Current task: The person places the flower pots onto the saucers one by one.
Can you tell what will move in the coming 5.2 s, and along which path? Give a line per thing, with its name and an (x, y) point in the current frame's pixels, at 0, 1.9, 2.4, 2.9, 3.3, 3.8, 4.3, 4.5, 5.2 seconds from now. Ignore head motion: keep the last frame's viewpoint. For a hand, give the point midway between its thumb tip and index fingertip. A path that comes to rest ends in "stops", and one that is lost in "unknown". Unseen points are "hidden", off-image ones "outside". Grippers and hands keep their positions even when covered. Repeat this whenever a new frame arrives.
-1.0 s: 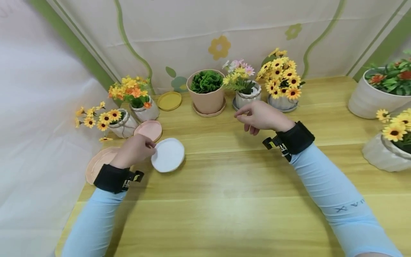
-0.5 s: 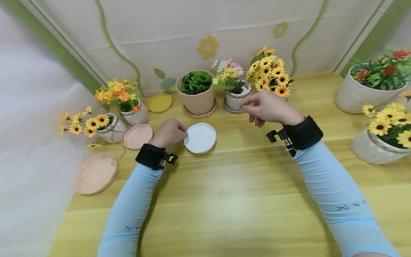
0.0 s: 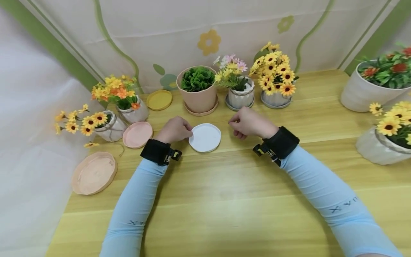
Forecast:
ribbed white pot of yellow daisies: (386, 138) (386, 138) (376, 127) (368, 118) (297, 106) (220, 116) (200, 125) stops

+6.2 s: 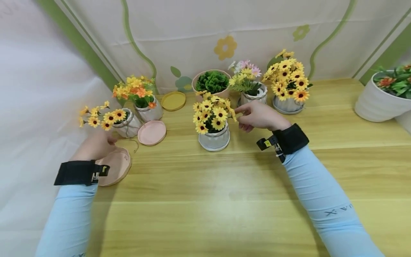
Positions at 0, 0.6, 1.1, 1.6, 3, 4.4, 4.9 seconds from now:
large peach saucer: (113, 166) (113, 174) (167, 181) (249, 154) (265, 136) stops
large white pot of red flowers: (385, 94) (385, 94) (385, 94) (385, 94) (385, 94) (385, 90) (370, 86)
right hand: (237, 115) (244, 116) (265, 125) (287, 122) (286, 126) outside (403, 87)

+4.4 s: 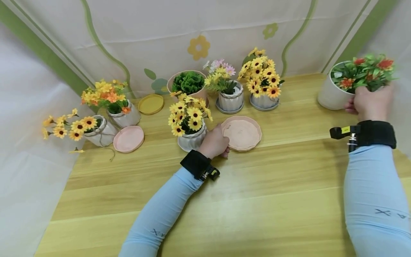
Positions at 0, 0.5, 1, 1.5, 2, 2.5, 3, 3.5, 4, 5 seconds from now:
large peach saucer: (241, 133) (242, 133) (242, 134) (243, 144) (243, 145) stops
large white pot of red flowers: (347, 84) (334, 80) (292, 90) (250, 113) (243, 118) stops
small pink saucer: (128, 138) (128, 138) (128, 138) (128, 138) (128, 138) (128, 138) (128, 138) (128, 138) (128, 138) (131, 146)
left hand: (223, 130) (223, 130) (223, 129) (223, 129) (225, 131) (226, 134) (225, 133) (220, 134) (138, 146) (116, 152)
right hand: (376, 82) (362, 80) (322, 82) (273, 106) (264, 106) (265, 105) (269, 102) (280, 96) (296, 92) (301, 92)

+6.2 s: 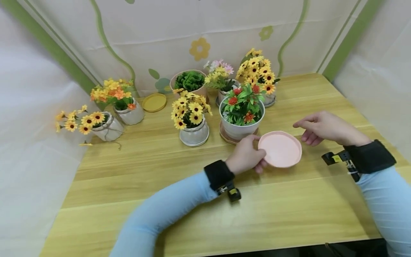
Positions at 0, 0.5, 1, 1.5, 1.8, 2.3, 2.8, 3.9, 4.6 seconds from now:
small pink saucer: (279, 149) (293, 125) (285, 124) (284, 125) (284, 125) (283, 125) (283, 125) (284, 125) hidden
left hand: (263, 145) (280, 128) (277, 129) (278, 149) (222, 141) (112, 130) (93, 130) (96, 125) unknown
right hand: (299, 124) (305, 113) (295, 116) stops

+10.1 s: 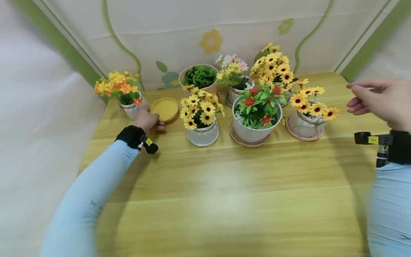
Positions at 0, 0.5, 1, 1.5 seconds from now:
yellow saucer: (164, 110) (164, 128) (160, 133) hidden
left hand: (152, 113) (152, 128) (147, 134) unknown
right hand: (350, 83) (317, 70) (237, 107) unknown

